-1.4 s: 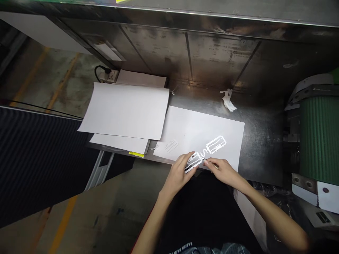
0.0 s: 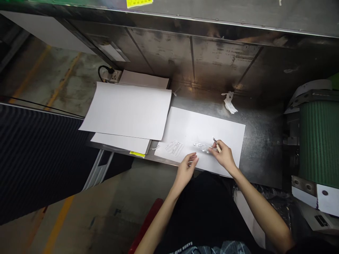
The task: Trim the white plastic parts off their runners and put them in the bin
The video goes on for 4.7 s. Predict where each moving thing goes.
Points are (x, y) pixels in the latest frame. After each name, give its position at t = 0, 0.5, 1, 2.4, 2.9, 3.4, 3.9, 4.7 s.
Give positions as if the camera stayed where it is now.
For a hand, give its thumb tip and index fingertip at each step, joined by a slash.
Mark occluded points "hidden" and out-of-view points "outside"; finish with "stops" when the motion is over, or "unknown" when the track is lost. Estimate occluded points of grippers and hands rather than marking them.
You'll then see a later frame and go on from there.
beige-handled cutters: (217, 145) (210, 169) (212, 174) (220, 161) (220, 169) (217, 168) (212, 151) (221, 154)
white plastic frame: (202, 147) (182, 174) (184, 176) (196, 157) (196, 159) (189, 166) (200, 152) (184, 170)
white zigzag plastic runner: (211, 147) (194, 152) (201, 158) (216, 146) (214, 150) (212, 154) (208, 144) (224, 140)
left hand: (198, 158)/(197, 155) (193, 169)/(192, 171) (198, 177)/(196, 179) unknown
right hand: (209, 148)/(212, 149) (205, 172)/(206, 180) (204, 178)/(205, 185) (222, 156)/(215, 175) (222, 160)/(212, 181) (215, 168)/(217, 182) (210, 151)/(213, 158) (220, 155)/(219, 150)

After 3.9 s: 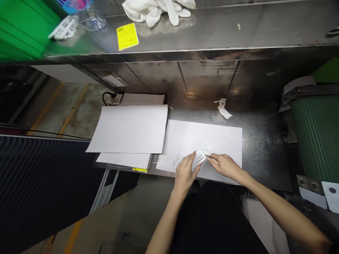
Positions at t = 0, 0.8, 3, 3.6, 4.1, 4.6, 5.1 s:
beige-handled cutters: (211, 158) (222, 160) (223, 156) stops
white plastic frame: (176, 159) (176, 159) (191, 220) (229, 251) (257, 231) (251, 199) (256, 207)
white plastic frame: (198, 160) (178, 180) (191, 228) outside (260, 233) (255, 202) (260, 210)
white zigzag plastic runner: (207, 151) (223, 145) hidden hidden hidden hidden hidden
white plastic frame: (174, 159) (174, 159) (191, 226) outside (261, 234) (255, 202) (260, 210)
left hand: (200, 163)/(197, 152) (165, 181)/(188, 166) (193, 249)/(195, 226) outside/(232, 243) (254, 161)/(251, 158) (249, 157)/(249, 156) (252, 162)/(254, 161)
right hand: (208, 157)/(212, 165) (220, 161)/(220, 155) outside/(197, 245) outside (257, 234)/(258, 231) (254, 203)/(254, 200) (258, 206)/(259, 206)

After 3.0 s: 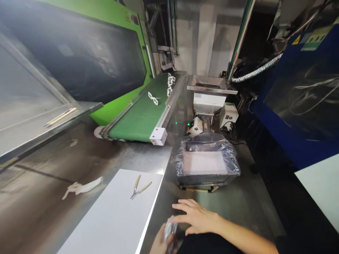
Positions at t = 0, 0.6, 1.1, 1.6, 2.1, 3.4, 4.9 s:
white plastic frame: (170, 230) (196, 184) (204, 161) (189, 162) (193, 160) hidden hidden
white plastic frame: (170, 230) (196, 185) (204, 163) (189, 163) (193, 160) hidden hidden
white plastic frame: (170, 230) (196, 185) (204, 162) (189, 163) (193, 160) hidden hidden
left hand: (181, 225)/(174, 224) (193, 182)/(190, 185) (150, 161)/(148, 162) (147, 164)/(146, 163) (150, 162)/(149, 161) (150, 162)/(150, 160) (154, 160)/(151, 159)
right hand: (185, 232)/(171, 220) (202, 181)/(195, 180) (204, 165)/(203, 164) (189, 163)/(188, 163) (191, 161)/(191, 160) (189, 164)/(187, 160) (196, 165)/(197, 160)

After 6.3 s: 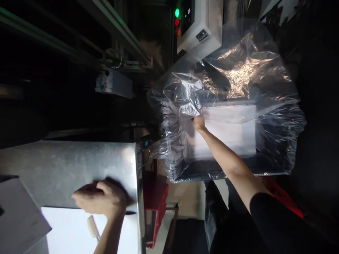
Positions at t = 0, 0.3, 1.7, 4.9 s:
left hand: (105, 183)/(93, 191) (105, 183)/(92, 192) (105, 185)/(97, 186) unknown
right hand: (189, 116)/(192, 113) (187, 117)/(189, 113) (188, 131)/(190, 130) unknown

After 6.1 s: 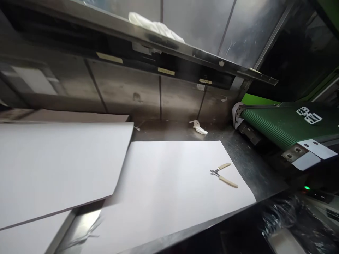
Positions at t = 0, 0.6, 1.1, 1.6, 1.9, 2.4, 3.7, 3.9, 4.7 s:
beige-handled cutters: (220, 174) (220, 174) (219, 172) (186, 143) (186, 145) (183, 145) (218, 148) (213, 148) (213, 148)

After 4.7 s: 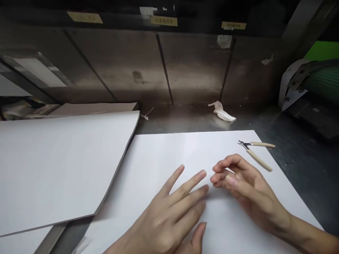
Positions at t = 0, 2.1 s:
left hand: (195, 217)/(208, 211) (202, 224)/(204, 209)
right hand: (226, 175)/(222, 167) (235, 176)/(222, 164)

